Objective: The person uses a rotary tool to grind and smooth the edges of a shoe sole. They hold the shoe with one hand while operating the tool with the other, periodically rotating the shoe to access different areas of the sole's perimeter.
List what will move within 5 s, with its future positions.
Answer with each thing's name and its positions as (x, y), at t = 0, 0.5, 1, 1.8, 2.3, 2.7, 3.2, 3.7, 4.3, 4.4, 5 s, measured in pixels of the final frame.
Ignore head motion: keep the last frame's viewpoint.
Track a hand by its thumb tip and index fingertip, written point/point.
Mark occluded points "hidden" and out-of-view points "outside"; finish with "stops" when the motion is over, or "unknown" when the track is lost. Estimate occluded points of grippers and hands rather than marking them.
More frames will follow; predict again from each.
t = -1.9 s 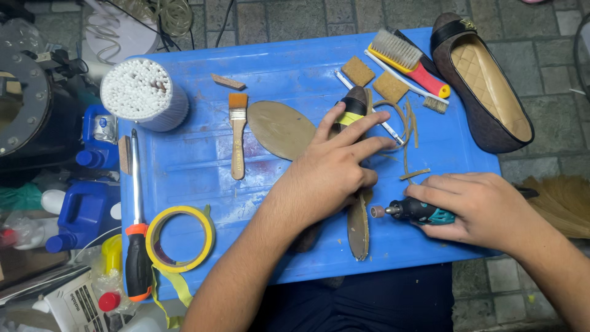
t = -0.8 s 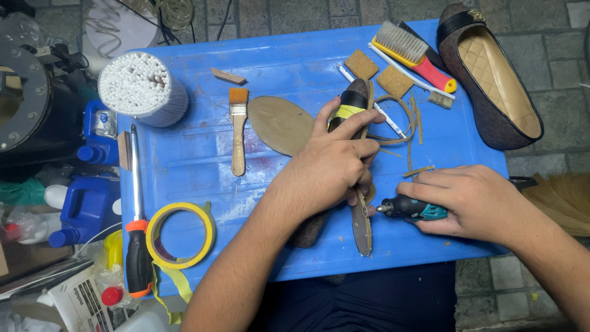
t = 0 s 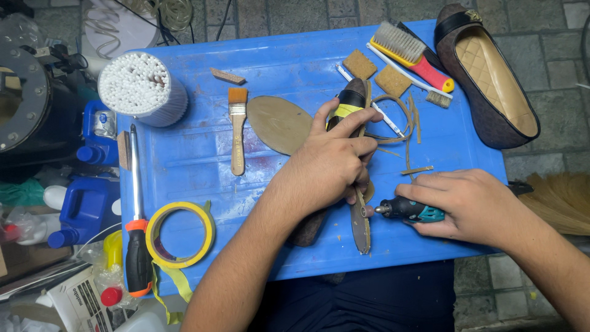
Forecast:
brown shoe with yellow-taped sole: (336, 166) (338, 166) (338, 167) (337, 166) (337, 165) (336, 166) (336, 166) (335, 166) (324, 173) (319, 184) (324, 189)
black and teal rotary tool: (419, 210) (421, 218) (422, 221) (427, 217) (425, 219) (425, 226) (425, 222) (425, 226) (466, 217) (479, 213) (463, 210)
left hand: (350, 200)/(363, 188) (349, 200)/(362, 183) (352, 195)/(361, 181) (359, 204)/(364, 203) (361, 206)/(368, 200) (358, 207)/(370, 201) (361, 207)/(369, 202) (357, 210)/(369, 202) (375, 221)/(381, 202) (383, 230)/(390, 206) (394, 238)/(396, 215)
right hand: (415, 228)/(397, 191) (422, 233)/(400, 197) (420, 236)/(400, 200) (428, 232)/(406, 196) (426, 236)/(404, 198) (426, 243)/(402, 205) (426, 239)/(405, 202) (425, 243)/(404, 205) (452, 229)/(442, 192) (465, 229)/(455, 191) (444, 226)/(442, 193)

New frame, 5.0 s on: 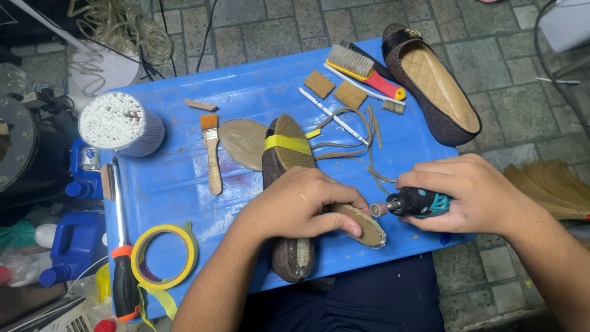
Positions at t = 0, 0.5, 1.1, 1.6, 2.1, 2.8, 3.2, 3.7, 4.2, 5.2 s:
black and teal rotary tool: (423, 203) (414, 207) (420, 202) (413, 212) (414, 214) (410, 210) (412, 212) (411, 213) (415, 217) (417, 217)
left hand: (357, 234)/(360, 214) (355, 231)/(357, 219) (352, 239)/(352, 221) (355, 239)/(361, 222) (355, 237)/(358, 222) (356, 244)/(358, 221) (356, 243)/(359, 222) (357, 246)/(357, 222) (357, 244)/(356, 222) (357, 240)/(360, 221)
right hand: (409, 220)/(403, 190) (406, 223)/(395, 193) (408, 216)/(400, 187) (407, 227)/(395, 196) (408, 227)/(397, 199) (404, 225)/(392, 194) (407, 227)/(395, 195) (407, 227)/(393, 195) (409, 229)/(397, 201) (409, 230)/(400, 201)

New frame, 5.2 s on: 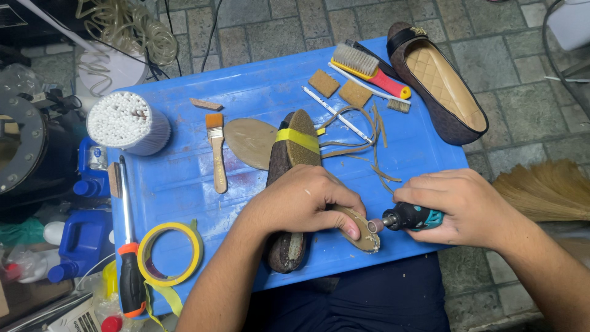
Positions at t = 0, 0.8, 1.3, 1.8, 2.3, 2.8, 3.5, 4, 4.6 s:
brown shoe with yellow-taped sole: (291, 191) (290, 189) (290, 189) (289, 189) (298, 195) (337, 208) stops
black and teal rotary tool: (418, 218) (420, 219) (420, 221) (421, 224) (453, 212) (468, 209) stops
left hand: (357, 241)/(359, 222) (355, 236)/(357, 218) (355, 234)/(357, 216) (355, 229)/(356, 212) (384, 222)/(388, 203) (426, 227)/(425, 215) (428, 221)/(429, 209) stops
right hand: (409, 230)/(400, 202) (413, 233)/(403, 202) (412, 233)/(402, 206) (413, 237)/(402, 208) (440, 227)/(432, 192) (452, 223)/(453, 192) (452, 220)/(455, 192) (453, 223)/(456, 193) (453, 227)/(456, 194)

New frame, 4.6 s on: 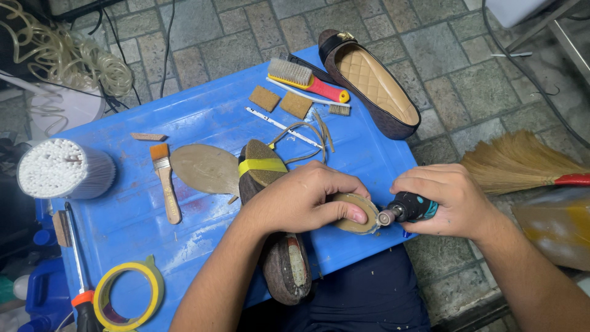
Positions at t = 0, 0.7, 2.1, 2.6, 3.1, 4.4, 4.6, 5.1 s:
brown shoe with yellow-taped sole: (277, 221) (274, 220) (274, 220) (274, 220) (275, 220) (292, 212) stops
black and teal rotary tool: (415, 207) (412, 204) (413, 208) (413, 210) (411, 211) (417, 181) stops
left hand: (362, 222)/(368, 208) (360, 220)/(365, 207) (360, 215)/(365, 202) (360, 214)/(365, 199) (360, 213)/(365, 199) (362, 183)/(364, 174) stops
right hand: (401, 223)/(397, 192) (399, 220)/(396, 189) (400, 226)/(396, 192) (400, 227)/(396, 194) (399, 228)/(395, 194) (395, 192)/(401, 167) stops

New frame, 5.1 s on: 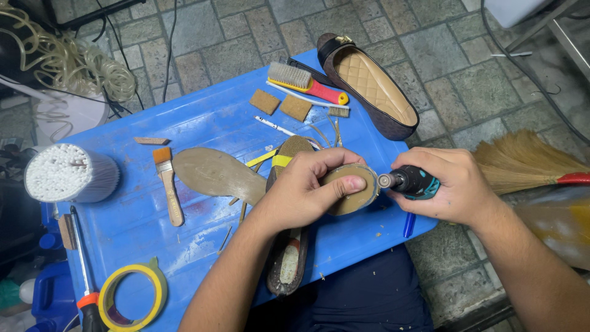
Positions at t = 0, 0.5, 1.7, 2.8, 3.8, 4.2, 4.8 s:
black and teal rotary tool: (415, 182) (415, 187) (415, 191) (418, 201) (404, 214) (406, 216) (409, 218)
left hand: (360, 183)/(366, 175) (360, 182)/(364, 171) (361, 183)/(365, 172) (362, 248)/(369, 227) (357, 267)/(357, 235) stops
right hand: (394, 194)/(399, 170) (395, 197)/(398, 172) (397, 203)/(396, 175) (404, 219)/(400, 190) (396, 233)/(388, 203) (398, 232)/(391, 206) (402, 235)/(393, 205)

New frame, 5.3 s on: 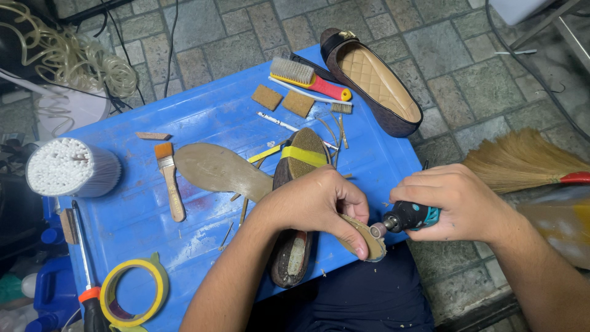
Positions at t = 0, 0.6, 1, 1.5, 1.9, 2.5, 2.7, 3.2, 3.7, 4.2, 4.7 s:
black and teal rotary tool: (415, 215) (416, 215) (417, 215) (418, 215) (419, 215) (420, 217) (420, 218) (429, 205) (419, 201) (416, 204) (413, 206)
left hand: (363, 257)/(359, 232) (362, 253)/(359, 228) (361, 249)/(356, 225) (361, 245)/(359, 221) (361, 243)/(359, 221) (359, 239)/(356, 218) (360, 237)/(356, 218) (362, 218)/(367, 205) (358, 204)/(365, 195) stops
right hand: (406, 233)/(397, 202) (408, 231)/(399, 202) (409, 232)/(399, 202) (411, 232)/(399, 200) (410, 232)/(400, 201) (412, 233)/(402, 203) (413, 235)/(403, 203) (412, 221)/(410, 187) (404, 213)/(403, 183) (400, 218)/(399, 186) (399, 222)/(396, 189)

